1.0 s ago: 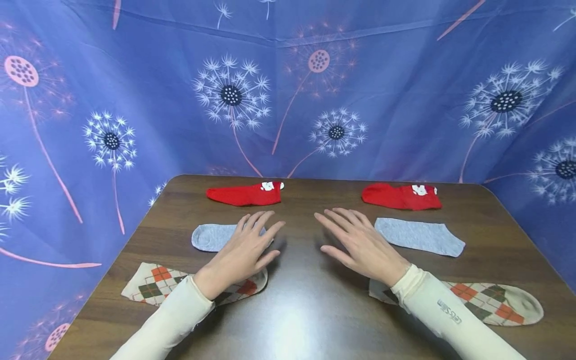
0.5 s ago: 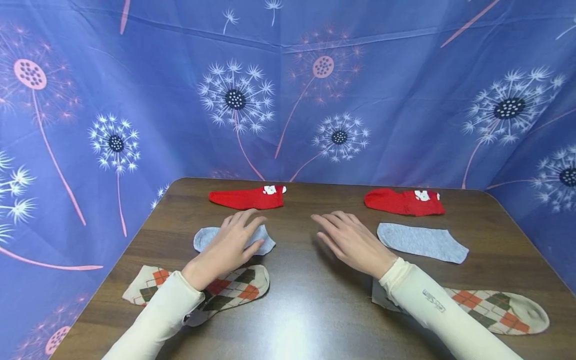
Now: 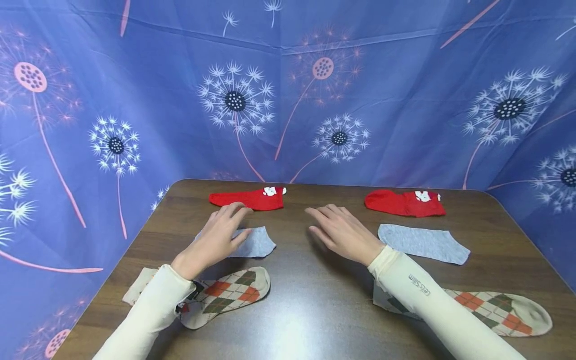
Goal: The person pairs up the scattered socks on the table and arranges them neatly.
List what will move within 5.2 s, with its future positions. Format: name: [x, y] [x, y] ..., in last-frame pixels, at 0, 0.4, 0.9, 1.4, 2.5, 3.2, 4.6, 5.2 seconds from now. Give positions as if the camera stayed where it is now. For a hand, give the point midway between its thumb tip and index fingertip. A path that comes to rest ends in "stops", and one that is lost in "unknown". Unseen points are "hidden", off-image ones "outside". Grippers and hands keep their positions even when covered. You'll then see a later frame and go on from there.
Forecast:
red sock with white bear: [250, 200] [250, 200] [250, 200] [250, 200] [248, 199] [254, 198] [281, 210] [289, 221]
left hand: [256, 223] [242, 216] [230, 204] [224, 198] [219, 198] [215, 198] [239, 208] [249, 215]
right hand: [314, 221] [305, 215] [299, 202] [288, 193] [284, 193] [291, 193] [323, 203] [333, 214]

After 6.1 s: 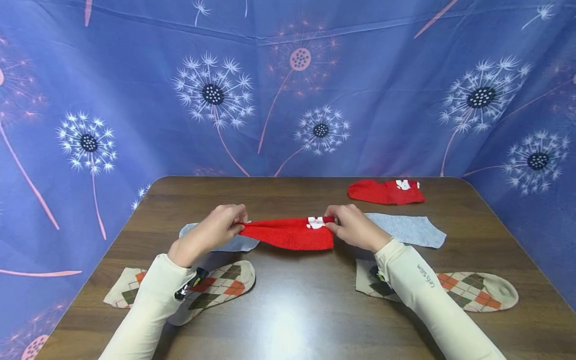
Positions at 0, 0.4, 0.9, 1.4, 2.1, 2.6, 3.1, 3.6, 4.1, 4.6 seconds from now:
red sock with white bear: [290, 233] [290, 244] [305, 260] [311, 267] [313, 270] stops
left hand: [247, 227] [249, 235] [262, 250] [267, 258] [270, 263] [279, 253] [291, 238] [312, 230] [320, 218] [337, 210]
right hand: [331, 226] [334, 240] [348, 253] [357, 262] [357, 262] [361, 255] [369, 242] [385, 223] [395, 210] [408, 200]

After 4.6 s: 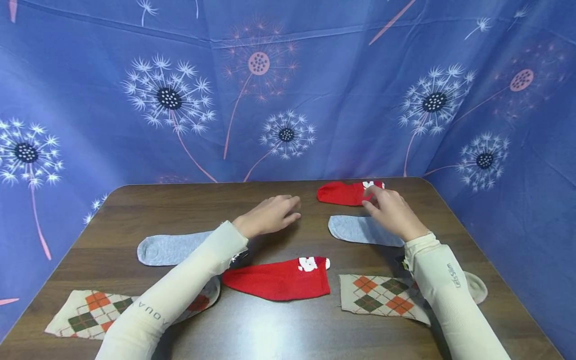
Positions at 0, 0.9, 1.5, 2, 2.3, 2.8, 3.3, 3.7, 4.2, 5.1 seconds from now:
red sock with white bear: [350, 194] [350, 194] [350, 194] [351, 194] [351, 194] [350, 197] [348, 196] [343, 198] [335, 202] [329, 212]
left hand: [304, 214] [320, 199] [324, 193] [325, 192] [324, 191] [320, 195] [314, 193] [309, 194] [300, 197] [290, 206]
right hand: [371, 201] [388, 190] [392, 184] [388, 188] [391, 192] [390, 193] [389, 192] [385, 192] [378, 195] [373, 206]

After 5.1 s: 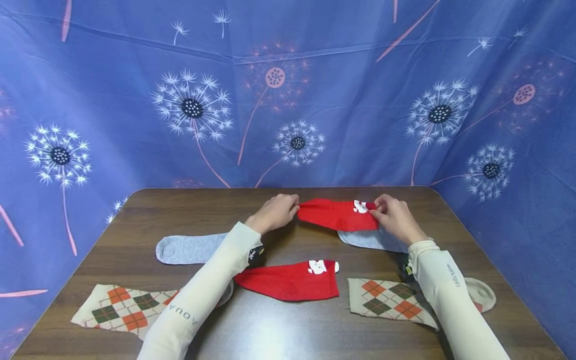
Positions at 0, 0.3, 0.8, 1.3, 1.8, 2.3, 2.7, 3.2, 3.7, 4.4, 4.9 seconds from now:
red sock with white bear: [289, 282] [289, 282] [289, 282] [289, 282] [289, 282] [289, 282] [289, 282] [289, 282] [289, 282] [288, 296] [290, 284]
red sock with white bear: [338, 215] [336, 219] [326, 222] [322, 226] [313, 229] [301, 238] [289, 257] [285, 273] [287, 275] [284, 274] [286, 263]
left hand: [301, 210] [298, 213] [287, 222] [281, 226] [271, 229] [257, 241] [243, 259] [238, 271] [268, 279] [280, 307] [281, 295]
right hand: [381, 211] [378, 215] [369, 216] [364, 219] [355, 221] [344, 228] [333, 244] [331, 258] [317, 275] [303, 300] [305, 288]

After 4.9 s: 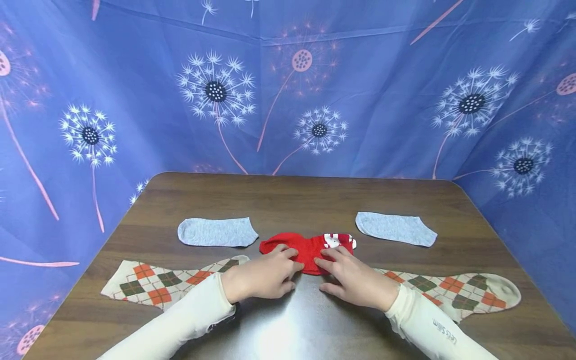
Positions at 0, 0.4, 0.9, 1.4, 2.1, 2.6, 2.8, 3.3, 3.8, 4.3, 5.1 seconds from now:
red sock with white bear: [309, 272] [311, 260] [313, 251] [312, 238] [311, 215] [309, 202] [310, 202] [307, 202] [307, 202] hidden hidden
red sock with white bear: [307, 251] [309, 240] [310, 233] [310, 221] [309, 201] [307, 189] stops
left hand: [301, 282] [305, 267] [306, 258] [307, 245] [309, 221] [310, 209] [312, 208] [304, 211] [286, 220] [230, 215] [189, 216]
right hand: [324, 277] [327, 263] [329, 251] [328, 237] [325, 212] [322, 198] [324, 197] [332, 192] [319, 200] [296, 206] [253, 213]

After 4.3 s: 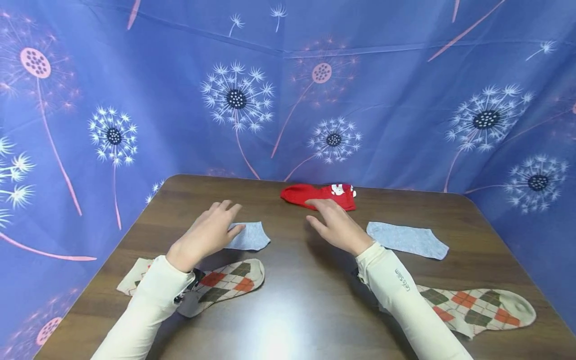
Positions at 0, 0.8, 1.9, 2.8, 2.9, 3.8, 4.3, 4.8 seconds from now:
light gray ankle sock: [248, 236] [248, 236] [230, 237] [241, 229] [243, 228] [268, 238] [277, 241] [288, 248]
left hand: [246, 218] [205, 218] [201, 233] [208, 231] [211, 231] [231, 238] [236, 242] [244, 248]
right hand: [311, 212] [268, 217] [267, 238] [278, 225] [280, 224] [306, 231] [313, 234] [323, 239]

